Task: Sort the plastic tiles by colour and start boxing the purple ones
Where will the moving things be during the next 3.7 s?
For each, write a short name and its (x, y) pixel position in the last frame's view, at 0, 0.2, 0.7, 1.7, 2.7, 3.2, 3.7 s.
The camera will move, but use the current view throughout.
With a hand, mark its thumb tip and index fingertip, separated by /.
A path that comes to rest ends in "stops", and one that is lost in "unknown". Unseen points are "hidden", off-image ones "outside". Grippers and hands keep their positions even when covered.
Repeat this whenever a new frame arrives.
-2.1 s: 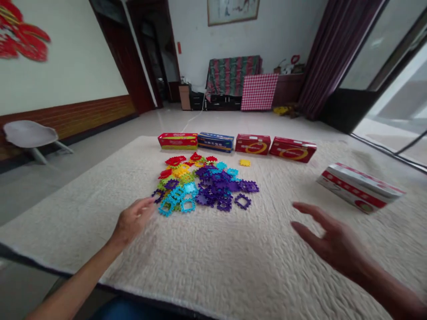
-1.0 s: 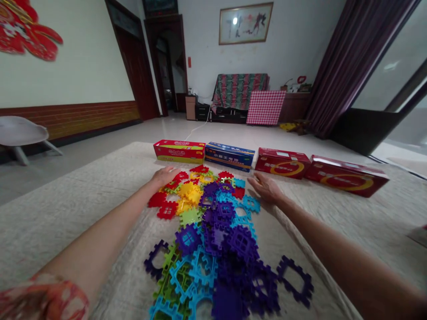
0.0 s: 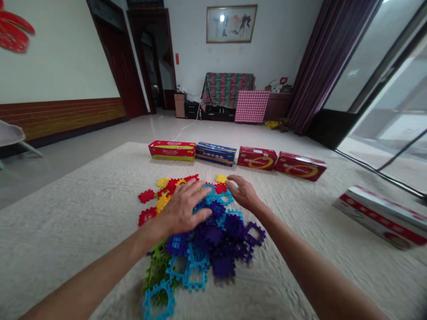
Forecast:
pile of coloured plastic tiles: (197, 229) (192, 221) (181, 206) (138, 202) (98, 206) (108, 205) (107, 211)
left hand: (208, 211)/(211, 190) outside/(252, 281) (181, 254)/(191, 242) (179, 216)/(182, 207) (153, 263)/(165, 233) (126, 226)/(131, 212) (206, 188)/(205, 177)
right hand: (225, 181)/(224, 178) (256, 203)/(256, 198) (204, 198)/(207, 194) (192, 172)/(197, 169) (198, 190)/(197, 189) (176, 217)/(175, 207) unknown

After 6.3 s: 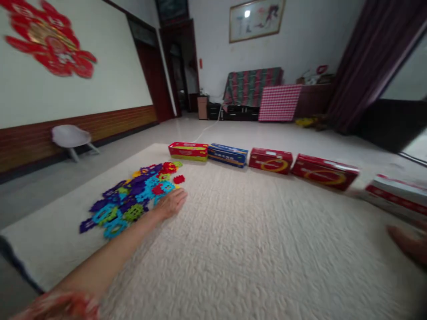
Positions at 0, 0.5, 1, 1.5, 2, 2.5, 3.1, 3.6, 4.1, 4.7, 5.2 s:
pile of coloured plastic tiles: (133, 196) (132, 193) (136, 199) (146, 197) (163, 209) (185, 209) (178, 207) (178, 208) (178, 210) (177, 208) (182, 208)
left hand: (185, 200)/(189, 198) (180, 189)/(180, 189) (106, 182)/(109, 185) (139, 182)/(144, 182) (178, 182)/(181, 184) (182, 159)/(174, 160) (193, 171)/(189, 172) unknown

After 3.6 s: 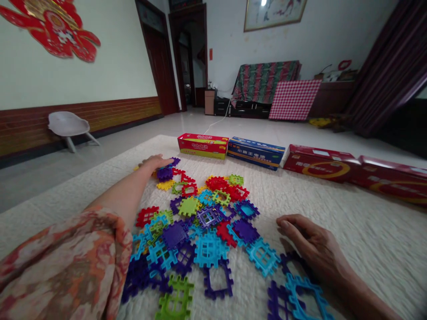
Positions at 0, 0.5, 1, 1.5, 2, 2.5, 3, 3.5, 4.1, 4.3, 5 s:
pile of coloured plastic tiles: (196, 224) (198, 228) (194, 223) (205, 228) (212, 230) (215, 231) (202, 228) (198, 245) (228, 247) (247, 253) (243, 233)
right hand: (282, 221)/(279, 225) (284, 221)/(280, 226) (284, 221)/(278, 226) (286, 221)/(278, 226) (286, 221)/(278, 227) (285, 221)/(278, 227) (285, 223)/(278, 219) outside/(282, 272) (288, 311)/(277, 286) (310, 311)/(300, 286) outside

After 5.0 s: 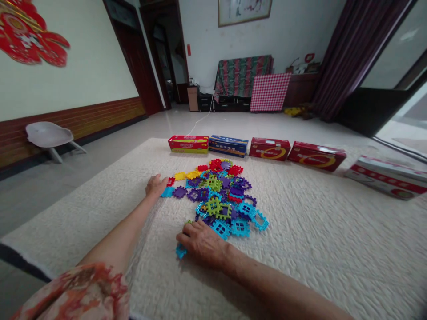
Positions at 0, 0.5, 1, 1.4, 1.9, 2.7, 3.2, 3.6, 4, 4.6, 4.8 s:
pile of coloured plastic tiles: (217, 196) (218, 199) (222, 200) (224, 202) (226, 203) (229, 203) (230, 200) (229, 200) (229, 200) (226, 203) (227, 205)
left hand: (168, 178)/(165, 176) (195, 168)/(198, 170) (196, 177)/(195, 172) (207, 177)/(209, 174) (202, 187)/(204, 183) (199, 203)/(199, 195) (195, 204)/(197, 195) (204, 198)/(205, 197) (217, 174)/(217, 172) (220, 159)/(216, 157) (227, 164)/(224, 160)
right hand: (184, 248)/(183, 245) (225, 201)/(222, 187) (225, 158)/(226, 156) (230, 166)/(231, 159) (240, 202)/(237, 185) (228, 263)/(218, 244) (228, 257)/(219, 246) (231, 228)/(222, 219) (243, 186)/(241, 180) (234, 177)/(236, 173) (238, 181)/(238, 177)

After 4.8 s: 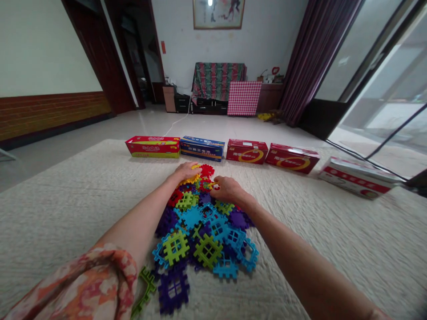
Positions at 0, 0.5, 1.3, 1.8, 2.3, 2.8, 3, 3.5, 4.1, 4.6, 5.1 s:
yellow open-frame tile: (215, 185) (253, 190) (275, 196) (283, 185) (284, 184) (286, 184) stops
yellow window tile: hidden (207, 172) (207, 172) (207, 172) (207, 172) (207, 172) (207, 172) (208, 172) (206, 172) (245, 185) (249, 184)
left hand: (200, 169)/(197, 165) (175, 177)/(175, 174) (169, 189)/(169, 187) (169, 188)/(169, 188) unknown
right hand: (212, 191)/(213, 185) (254, 201)/(250, 180) (285, 203)/(280, 188) (288, 190)/(283, 179) (293, 188)/(287, 179) (294, 188)/(287, 177) (292, 185)/(286, 174) (213, 176)/(206, 168) (207, 176)/(202, 170) (245, 177)/(241, 176) (252, 189)/(249, 177)

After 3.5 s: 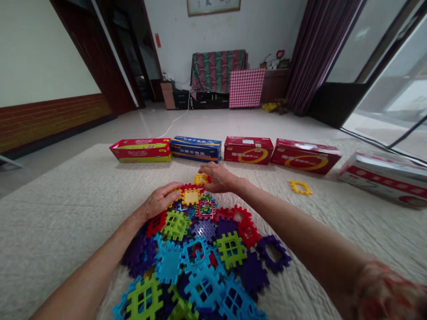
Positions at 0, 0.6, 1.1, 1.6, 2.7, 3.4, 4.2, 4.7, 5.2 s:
yellow window tile: (201, 179) (200, 178) (246, 193) (251, 192) (304, 185) (309, 189) stops
yellow solid tile: (191, 196) (191, 196) (191, 196) (191, 196) (191, 196) (218, 199) (252, 203) (309, 232) (310, 232)
pair of yellow tiles: hidden hidden hidden hidden hidden (183, 198) (207, 199) (283, 230) (285, 234)
left hand: (181, 192)/(185, 186) (180, 192)/(186, 187) (181, 193)/(185, 188) (182, 194)/(183, 188) (187, 195)/(186, 189) (184, 210)/(192, 201) (209, 210)/(210, 202) (288, 233)/(280, 214) (295, 244)/(285, 210)
right hand: (207, 185)/(198, 174) (200, 184)/(194, 176) (245, 184)/(240, 182) (254, 199)/(250, 184) (305, 195)/(295, 180) unknown

